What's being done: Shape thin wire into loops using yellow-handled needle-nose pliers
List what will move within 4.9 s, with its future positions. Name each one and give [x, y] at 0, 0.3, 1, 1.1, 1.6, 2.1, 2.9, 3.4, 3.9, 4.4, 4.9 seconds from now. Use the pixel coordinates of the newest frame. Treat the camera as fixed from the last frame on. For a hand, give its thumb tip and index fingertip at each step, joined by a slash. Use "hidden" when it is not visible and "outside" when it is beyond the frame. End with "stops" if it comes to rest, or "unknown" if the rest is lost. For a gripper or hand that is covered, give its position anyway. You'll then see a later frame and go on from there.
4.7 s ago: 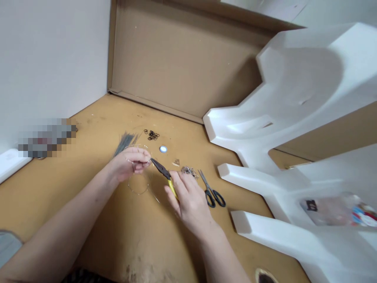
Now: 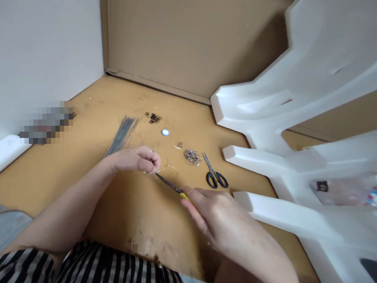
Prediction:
yellow-handled needle-nose pliers: [180, 193] [178, 181] [186, 155] [189, 154] [186, 156] [182, 156] [176, 161] [172, 163] stops
thin looped wire with metal fittings: [157, 168] [155, 163] [160, 166] [161, 167] [159, 168] [157, 171] [155, 154] [151, 152] stops
left hand: [154, 170]/[152, 171] [157, 157]/[153, 159] [172, 158]/[167, 161] [172, 160]/[168, 163] [167, 154]/[166, 152] [166, 166]/[165, 164] [154, 137]/[155, 140] stops
right hand: [182, 195]/[186, 210] [179, 186]/[178, 189] [175, 162]/[175, 154] [177, 161]/[178, 153] [176, 165]/[176, 159] [173, 166]/[171, 158] [177, 169]/[169, 159] [168, 173]/[166, 159] [169, 172]/[166, 160] [170, 175]/[167, 162] [169, 174]/[166, 163]

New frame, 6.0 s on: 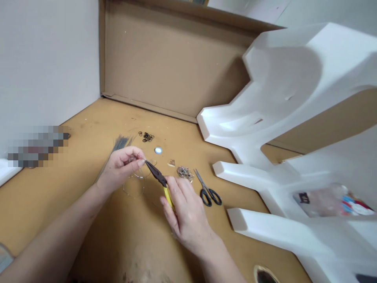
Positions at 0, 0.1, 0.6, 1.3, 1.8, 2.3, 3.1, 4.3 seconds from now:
yellow-handled needle-nose pliers: [165, 186] [165, 186] [163, 187] [165, 184] [166, 183] [166, 184] [164, 185] [173, 174]
thin looped wire with metal fittings: [136, 175] [136, 175] [133, 179] [136, 178] [138, 178] [140, 180] [140, 177] [142, 181]
left hand: [144, 160]/[143, 161] [144, 161]/[143, 162] [142, 165]/[139, 165] [143, 160]/[141, 160] [143, 158]/[142, 161] [145, 158]/[147, 162] [144, 159]/[144, 163] [151, 168]/[147, 168]
right hand: [164, 196]/[160, 180] [164, 196]/[160, 179] [163, 193]/[159, 179] [165, 193]/[160, 181] [170, 187]/[157, 185] [168, 189]/[156, 187] [165, 191]/[156, 188] [169, 183]/[164, 174]

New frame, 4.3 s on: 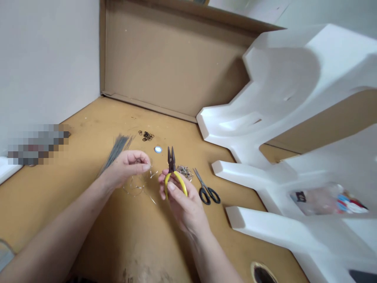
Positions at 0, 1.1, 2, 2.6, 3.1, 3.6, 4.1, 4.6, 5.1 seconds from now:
yellow-handled needle-nose pliers: [173, 173] [177, 176] [180, 173] [173, 172] [169, 181] [170, 182] [171, 187] [170, 190] [183, 186]
thin looped wire with metal fittings: [142, 179] [151, 193] [154, 190] [145, 183] [141, 180] [140, 183] [138, 187] [140, 186] [153, 192]
left hand: [151, 167]/[147, 167] [162, 185]/[157, 186] [162, 181]/[160, 182] [153, 164]/[151, 165] [151, 161]/[147, 164] [151, 168]/[147, 169] [151, 175]/[148, 174] [154, 173]/[151, 171] [162, 183]/[160, 183]
right hand: [169, 181]/[164, 173] [167, 186]/[167, 177] [170, 183]/[170, 174] [176, 181]/[167, 170] [163, 185]/[162, 178] [168, 184]/[160, 175] [171, 191]/[161, 179] [166, 196]/[162, 187] [172, 190]/[173, 183]

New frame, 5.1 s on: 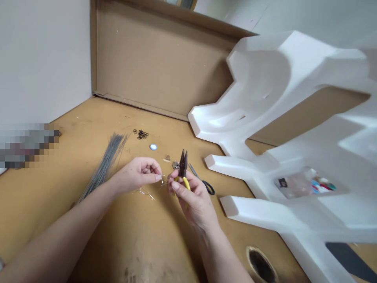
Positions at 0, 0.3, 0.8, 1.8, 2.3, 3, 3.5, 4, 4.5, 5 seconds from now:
yellow-handled needle-nose pliers: [182, 177] [183, 178] [186, 177] [177, 151] [162, 158] [159, 164] [160, 165] [161, 168] [161, 169] [161, 165]
thin looped wire with metal fittings: [153, 186] [155, 189] [160, 188] [144, 178] [137, 174] [133, 176] [134, 177] [133, 180] [133, 182] [133, 178]
left hand: [161, 177]/[159, 177] [163, 181]/[162, 182] [165, 186]/[164, 186] [156, 156]/[153, 156] [145, 152]/[142, 152] [141, 156]/[137, 155] [141, 160]/[139, 159] [140, 168]/[138, 167] [139, 171]/[137, 170] [141, 161]/[139, 160]
right hand: [172, 181]/[172, 175] [171, 183]/[173, 178] [173, 182]/[178, 178] [162, 156]/[168, 153] [154, 160]/[156, 157] [155, 164]/[152, 163] [159, 166]/[152, 162] [161, 166]/[153, 165] [165, 165]/[155, 167] [162, 165]/[155, 162]

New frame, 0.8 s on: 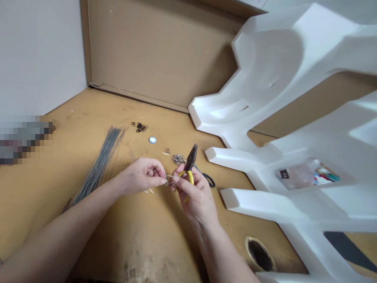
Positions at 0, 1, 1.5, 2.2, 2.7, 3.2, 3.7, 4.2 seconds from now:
yellow-handled needle-nose pliers: [187, 171] [177, 143] [162, 151] [158, 158] [159, 158] [160, 161] [161, 162] [161, 158]
thin looped wire with metal fittings: [159, 182] [142, 173] [136, 168] [132, 170] [132, 171] [132, 174] [132, 176] [131, 173]
left hand: [165, 180]/[163, 180] [155, 149]/[152, 149] [143, 145]/[140, 145] [139, 150]/[136, 149] [140, 154]/[137, 152] [138, 162]/[136, 161] [137, 165]/[136, 164] [140, 155]/[138, 154]
right hand: [174, 176]/[179, 171] [161, 149]/[168, 145] [153, 154]/[155, 150] [154, 158]/[151, 157] [158, 159]/[151, 156] [161, 159]/[153, 159] [164, 159]/[154, 161] [161, 158]/[154, 155]

